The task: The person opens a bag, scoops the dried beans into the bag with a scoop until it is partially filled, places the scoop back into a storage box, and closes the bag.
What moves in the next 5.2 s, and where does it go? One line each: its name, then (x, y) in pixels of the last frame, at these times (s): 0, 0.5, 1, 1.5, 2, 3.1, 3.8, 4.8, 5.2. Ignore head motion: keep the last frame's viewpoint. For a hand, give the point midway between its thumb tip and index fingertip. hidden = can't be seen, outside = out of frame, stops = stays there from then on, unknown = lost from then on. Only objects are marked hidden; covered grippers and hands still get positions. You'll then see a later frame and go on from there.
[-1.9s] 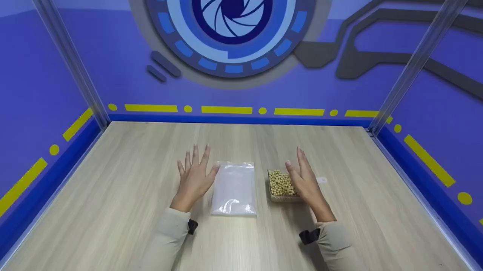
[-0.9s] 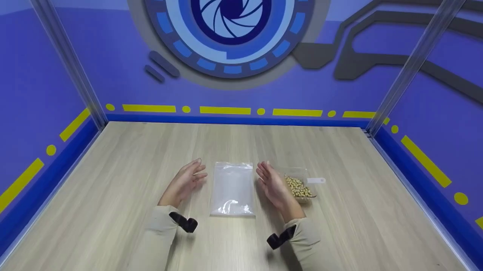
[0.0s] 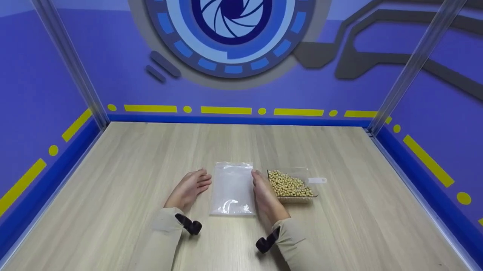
left hand: (209, 175) (211, 176) (214, 176) (215, 171) (219, 166) (232, 170) (233, 165) (247, 179) (247, 179)

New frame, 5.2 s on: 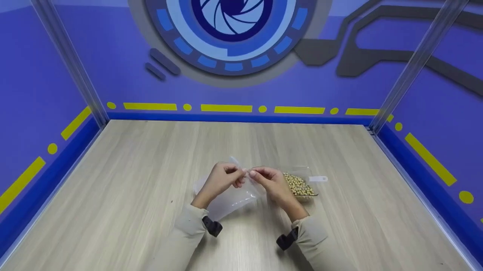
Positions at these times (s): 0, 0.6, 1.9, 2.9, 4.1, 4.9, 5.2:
left hand: (247, 178) (248, 180) (246, 182) (245, 184) (244, 191) (244, 198) (244, 198)
right hand: (252, 176) (250, 178) (251, 179) (253, 176) (258, 172) (263, 170) (264, 169)

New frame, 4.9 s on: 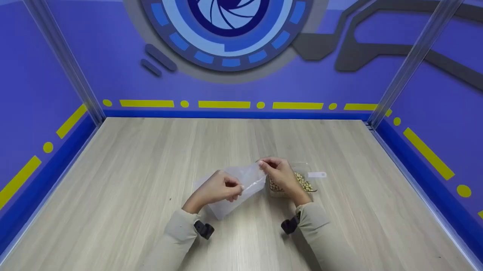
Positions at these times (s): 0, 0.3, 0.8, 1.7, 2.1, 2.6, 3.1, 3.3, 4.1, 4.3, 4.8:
left hand: (243, 195) (242, 195) (243, 187) (245, 170) (247, 173) (251, 177) (249, 177) stops
right hand: (261, 166) (263, 165) (263, 167) (264, 169) (262, 170) (261, 170) (261, 171) (261, 169) (281, 163) (289, 164) (307, 171)

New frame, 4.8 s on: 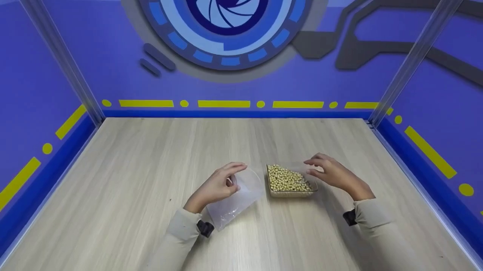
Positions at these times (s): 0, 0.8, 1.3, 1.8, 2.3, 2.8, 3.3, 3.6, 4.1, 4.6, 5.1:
right hand: (308, 171) (312, 175) (311, 173) (309, 172) (306, 182) (305, 176) (308, 174) stops

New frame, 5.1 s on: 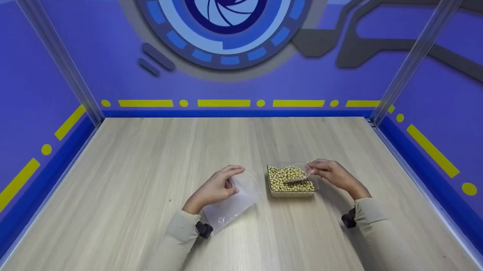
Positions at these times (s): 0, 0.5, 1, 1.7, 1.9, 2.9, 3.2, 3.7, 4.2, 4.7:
translucent plastic scoop: (297, 174) (297, 174) (296, 173) (296, 173) (296, 172) (297, 169) (297, 166) (291, 165) (280, 166) (272, 170)
right hand: (310, 172) (311, 171) (313, 172) (313, 172) (313, 172) (313, 170) (313, 168) (308, 165) (297, 166) (288, 167)

